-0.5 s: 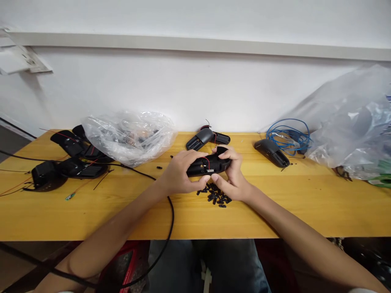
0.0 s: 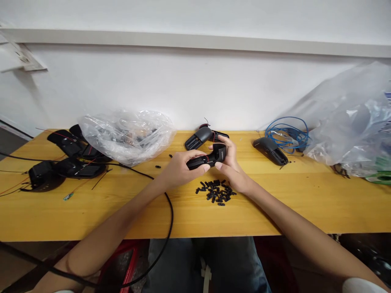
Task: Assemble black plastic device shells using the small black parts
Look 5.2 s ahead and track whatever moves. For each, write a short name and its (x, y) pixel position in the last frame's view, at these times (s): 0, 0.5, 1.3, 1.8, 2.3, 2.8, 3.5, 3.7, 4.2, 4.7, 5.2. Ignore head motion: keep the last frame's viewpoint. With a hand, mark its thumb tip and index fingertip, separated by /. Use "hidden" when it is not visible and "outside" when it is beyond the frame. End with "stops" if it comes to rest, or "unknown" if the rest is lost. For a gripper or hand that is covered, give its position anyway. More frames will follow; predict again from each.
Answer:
black plastic device shell: (207, 159) (207, 162) (207, 154) (206, 155) (207, 155) (206, 156) (205, 156) (207, 155) (273, 133) (260, 140) (258, 138)
black plastic device shell: (271, 151) (271, 151) (271, 151) (271, 151) (271, 151) (271, 151) (271, 151) (271, 151) (271, 151) (280, 136) (286, 135)
left hand: (206, 166)/(207, 158) (206, 171)/(207, 166) (203, 164)/(202, 145) (203, 159)/(202, 148) (205, 160)/(204, 148) (200, 167)/(205, 143) (202, 167)/(206, 146) (206, 169)/(209, 147) (193, 152)/(186, 135) (191, 153)/(188, 141) (191, 153)/(188, 141)
right hand: (215, 164)/(216, 139) (209, 169)/(213, 145) (208, 159)/(210, 143) (208, 160)/(209, 145) (210, 160)/(212, 145) (209, 167)/(209, 142) (210, 163)/(210, 142) (209, 161)/(213, 138) (276, 127)/(274, 117) (251, 144)/(263, 140) (255, 143)/(267, 133)

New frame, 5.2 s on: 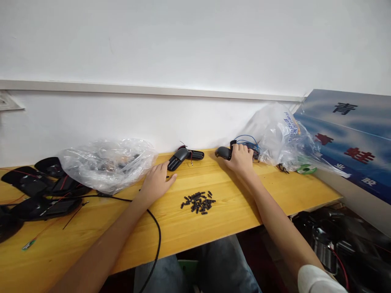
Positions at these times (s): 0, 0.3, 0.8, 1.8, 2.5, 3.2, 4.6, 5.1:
black plastic device shell: (227, 153) (245, 167) (253, 175) stops
black plastic device shell: (243, 149) (269, 167) (277, 177) stops
black plastic device shell: (178, 159) (178, 159) (180, 156) (172, 164) (176, 166) (181, 171) (189, 175) (192, 167)
left hand: (175, 173)/(170, 162) (174, 175)/(170, 161) (179, 164)/(177, 152) (174, 161)/(174, 164) (184, 169)/(179, 167) (184, 169)/(180, 169) (191, 177)/(188, 174) (193, 182)/(190, 166)
right hand: (225, 158)/(233, 149) (245, 171)/(254, 160) (245, 177)/(261, 165) (185, 202)/(187, 197) (185, 178)/(185, 175) (189, 170)/(190, 167) (188, 177)/(182, 176) (196, 177)/(195, 160)

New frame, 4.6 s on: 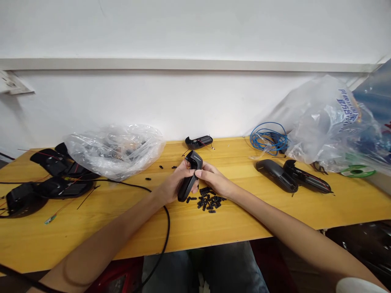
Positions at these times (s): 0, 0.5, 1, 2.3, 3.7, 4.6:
black plastic device shell: (190, 175) (200, 162) (195, 168) (198, 171) (200, 160) (200, 159)
left hand: (197, 172)/(195, 167) (200, 177)/(197, 158) (193, 181)/(191, 161) (197, 179)/(195, 168) (197, 170)/(193, 155) (196, 169)/(194, 154)
right hand: (193, 172)/(188, 169) (202, 173)/(203, 152) (197, 185)/(199, 153) (203, 181)/(208, 162) (203, 165)/(206, 150) (202, 164)/(207, 152)

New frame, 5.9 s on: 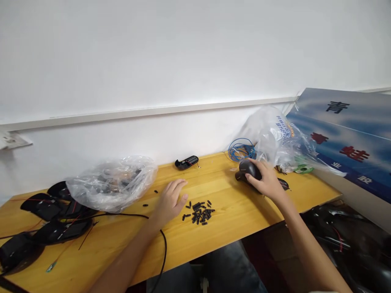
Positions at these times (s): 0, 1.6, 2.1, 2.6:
left hand: (184, 193)/(187, 183) (183, 171)/(178, 161) (188, 168)/(182, 165) (186, 168)/(182, 164)

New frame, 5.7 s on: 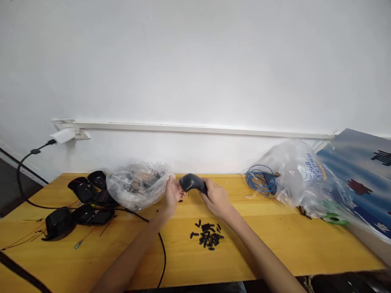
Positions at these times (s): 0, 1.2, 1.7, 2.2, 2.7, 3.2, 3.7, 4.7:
black plastic device shell: (194, 184) (188, 190) (191, 192) (191, 193) (192, 194) (197, 192) (199, 194) (197, 196)
small black plastic part: hidden (199, 224) (200, 199) (205, 194) (203, 194) (205, 195) hidden hidden
left hand: (173, 174)/(190, 185) (190, 186)/(196, 189) (195, 188)/(193, 193) unknown
right hand: (201, 190)/(197, 181) (201, 223)/(201, 224) (200, 202)/(199, 199) (206, 192)/(202, 192) (204, 194)/(203, 193) (204, 194)/(206, 193) (206, 193)/(205, 191) (205, 195)/(202, 191)

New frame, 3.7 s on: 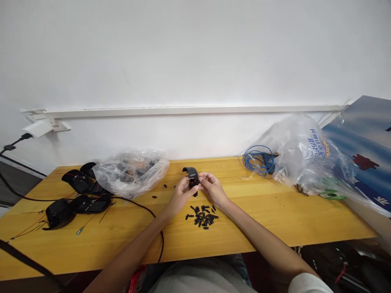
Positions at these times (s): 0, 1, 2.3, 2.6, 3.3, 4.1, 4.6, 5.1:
black plastic device shell: (192, 180) (190, 182) (190, 185) (191, 185) (193, 185) (192, 191) (195, 194) (194, 183)
left hand: (200, 187)/(196, 178) (196, 185)/(194, 182) (192, 181)/(192, 183) (194, 181)/(194, 184) (197, 184)/(193, 184) (199, 191)/(197, 189) (202, 198)/(201, 190) (199, 194)/(193, 178)
right hand: (199, 179)/(199, 177) (198, 181)/(196, 177) (194, 184)/(195, 184) (197, 181)/(197, 180) (197, 180)/(198, 180) (195, 189)/(193, 181) (198, 194)/(191, 176) (198, 187)/(199, 170)

